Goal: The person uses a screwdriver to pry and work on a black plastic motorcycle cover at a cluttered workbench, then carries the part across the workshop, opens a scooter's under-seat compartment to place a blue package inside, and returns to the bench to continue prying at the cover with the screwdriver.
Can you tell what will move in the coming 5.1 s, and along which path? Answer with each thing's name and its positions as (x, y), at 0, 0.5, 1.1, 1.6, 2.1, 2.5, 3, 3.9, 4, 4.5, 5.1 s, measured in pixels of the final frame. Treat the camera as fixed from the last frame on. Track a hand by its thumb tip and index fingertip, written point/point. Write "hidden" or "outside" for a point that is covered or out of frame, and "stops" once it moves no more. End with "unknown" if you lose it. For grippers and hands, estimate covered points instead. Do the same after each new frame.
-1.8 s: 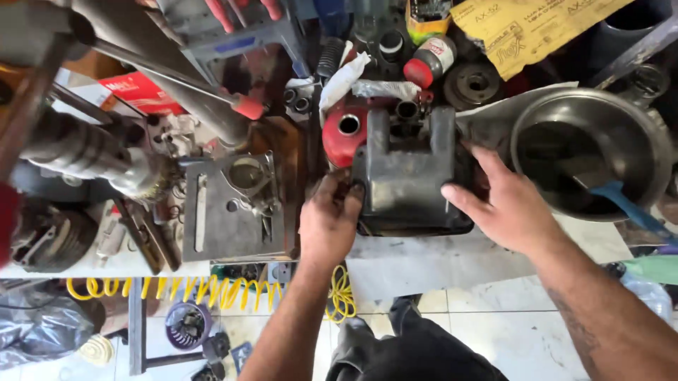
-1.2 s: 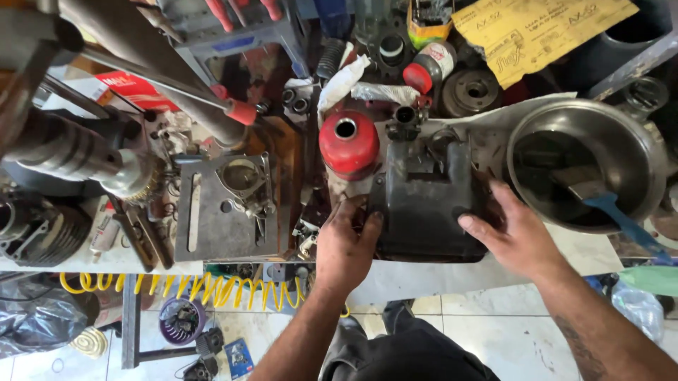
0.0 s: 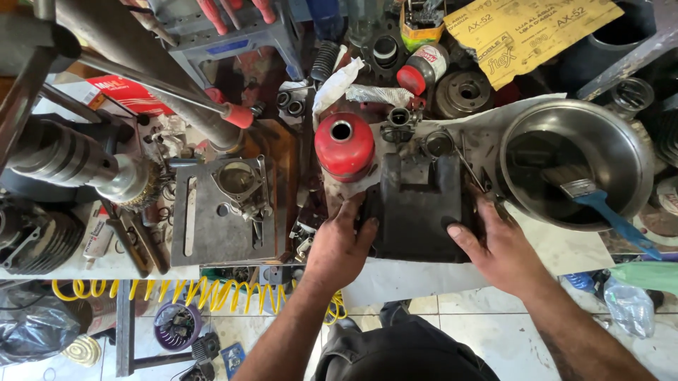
black plastic motorcycle cover: (420, 212) (419, 209) (399, 301) (391, 343) (330, 343) (307, 350) (350, 332) (343, 348) (337, 348) (324, 345) (344, 321)
right hand: (452, 229)/(470, 187) (448, 225)/(465, 183) (471, 325)/(454, 257) (465, 338)/(414, 304) (363, 228)/(360, 207) (360, 226)/(366, 213) (379, 291)/(386, 279) (357, 299)/(359, 293) (351, 301)/(353, 292) (342, 310)/(336, 294) (497, 269)/(510, 226)

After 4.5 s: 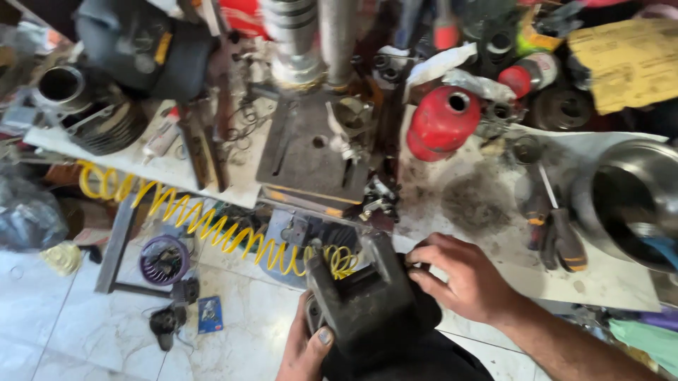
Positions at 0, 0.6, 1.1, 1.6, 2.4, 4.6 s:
black plastic motorcycle cover: (371, 307) (376, 295) (387, 285) (440, 259) (435, 256) hidden
screwdriver with gray and orange handle: (560, 224) (560, 224) (607, 251) (666, 246) (619, 214) (556, 155)
left hand: (323, 335)/(323, 286) (338, 318)/(333, 279) (345, 307)/(334, 269) (408, 276)/(393, 247) (400, 275)/(390, 250) unknown
right hand: (413, 275)/(413, 258) (561, 282)/(587, 245) (609, 287)/(637, 264) outside (667, 237)/(672, 207) (571, 174)/(550, 121)

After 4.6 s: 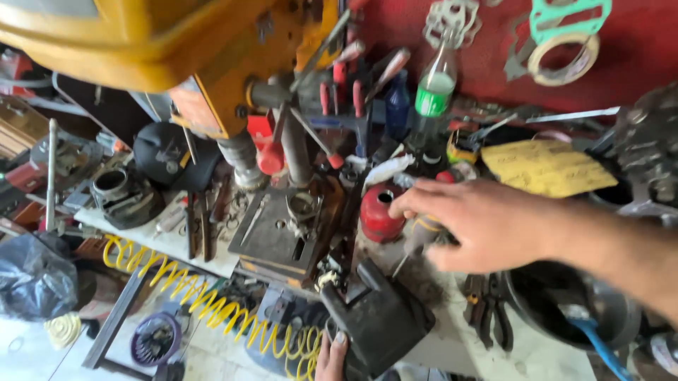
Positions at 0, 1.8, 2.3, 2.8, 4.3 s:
black plastic motorcycle cover: hidden hidden hidden (380, 322) (328, 363)
screwdriver with gray and orange handle: (420, 235) (426, 231) (428, 231) (425, 230) (467, 298)
right hand: (425, 248)/(413, 211) (425, 244)/(411, 205) (424, 248)/(413, 204) (421, 239)/(414, 198) (373, 272)/(386, 269)

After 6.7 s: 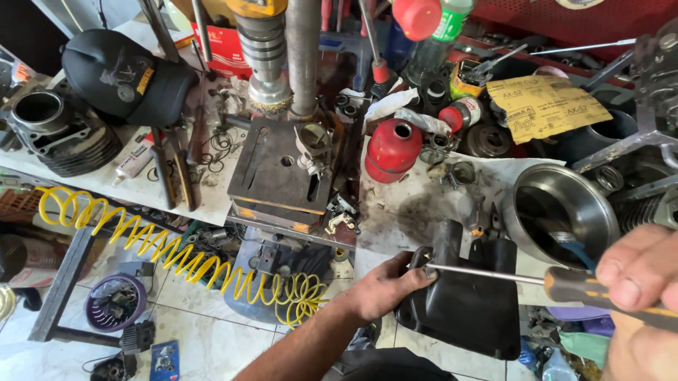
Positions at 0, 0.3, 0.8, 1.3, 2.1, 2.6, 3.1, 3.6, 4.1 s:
black plastic motorcycle cover: (466, 298) (465, 297) (454, 285) (451, 259) stops
screwdriver with gray and orange handle: (577, 288) (564, 275) (536, 246) (511, 200) (530, 198) (536, 203) (523, 201) (518, 204) (520, 186)
small metal screw: (427, 264) (427, 264) (415, 248) (421, 227) stops
left hand: (426, 273)/(414, 258) (427, 274)/(415, 258) (419, 266)/(401, 253) (419, 240)/(414, 233) (426, 240)/(414, 236) stops
right hand: (656, 310)/(666, 290) (655, 324)/(642, 287) (570, 266)/(560, 217) (522, 207)/(508, 164) (550, 222)/(546, 169) (572, 215)/(571, 181) (555, 216)/(541, 170) (549, 210)/(546, 178) (541, 195)/(532, 153)

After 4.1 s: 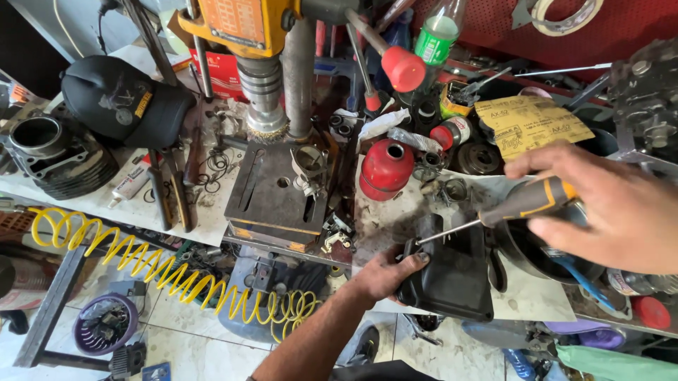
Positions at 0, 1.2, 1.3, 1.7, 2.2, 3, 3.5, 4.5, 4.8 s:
right hand: (529, 218)/(519, 177) (528, 213)/(530, 167) (535, 218)/(525, 174) (530, 218)/(521, 177) (526, 218)/(520, 177) (533, 221)/(524, 181) (525, 220)/(529, 178) (528, 207)/(531, 179) (524, 214)/(521, 181)

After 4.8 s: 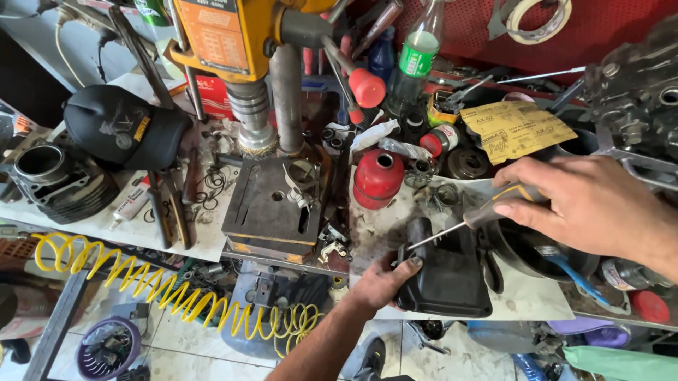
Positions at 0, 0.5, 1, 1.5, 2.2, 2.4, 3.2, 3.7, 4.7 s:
black plastic motorcycle cover: (445, 273) (443, 271) (444, 273) (329, 327) (263, 316) (268, 312) (277, 332) outside outside
screwdriver with gray and orange handle: (487, 212) (488, 204) (481, 208) (584, 227) (452, 249) (450, 248) (360, 278) outside hidden
left hand: (416, 261)/(411, 258) (415, 262)/(411, 256) (417, 261)/(410, 259) (275, 349)/(291, 320) (209, 357)/(222, 321) (216, 351)/(226, 316) outside/(228, 334) outside outside
right hand: (508, 214)/(504, 182) (503, 204)/(493, 177) (493, 202)/(492, 175) (484, 240)/(477, 224) (375, 241)/(377, 224) (374, 238)/(377, 227) (336, 292)/(346, 278) outside outside

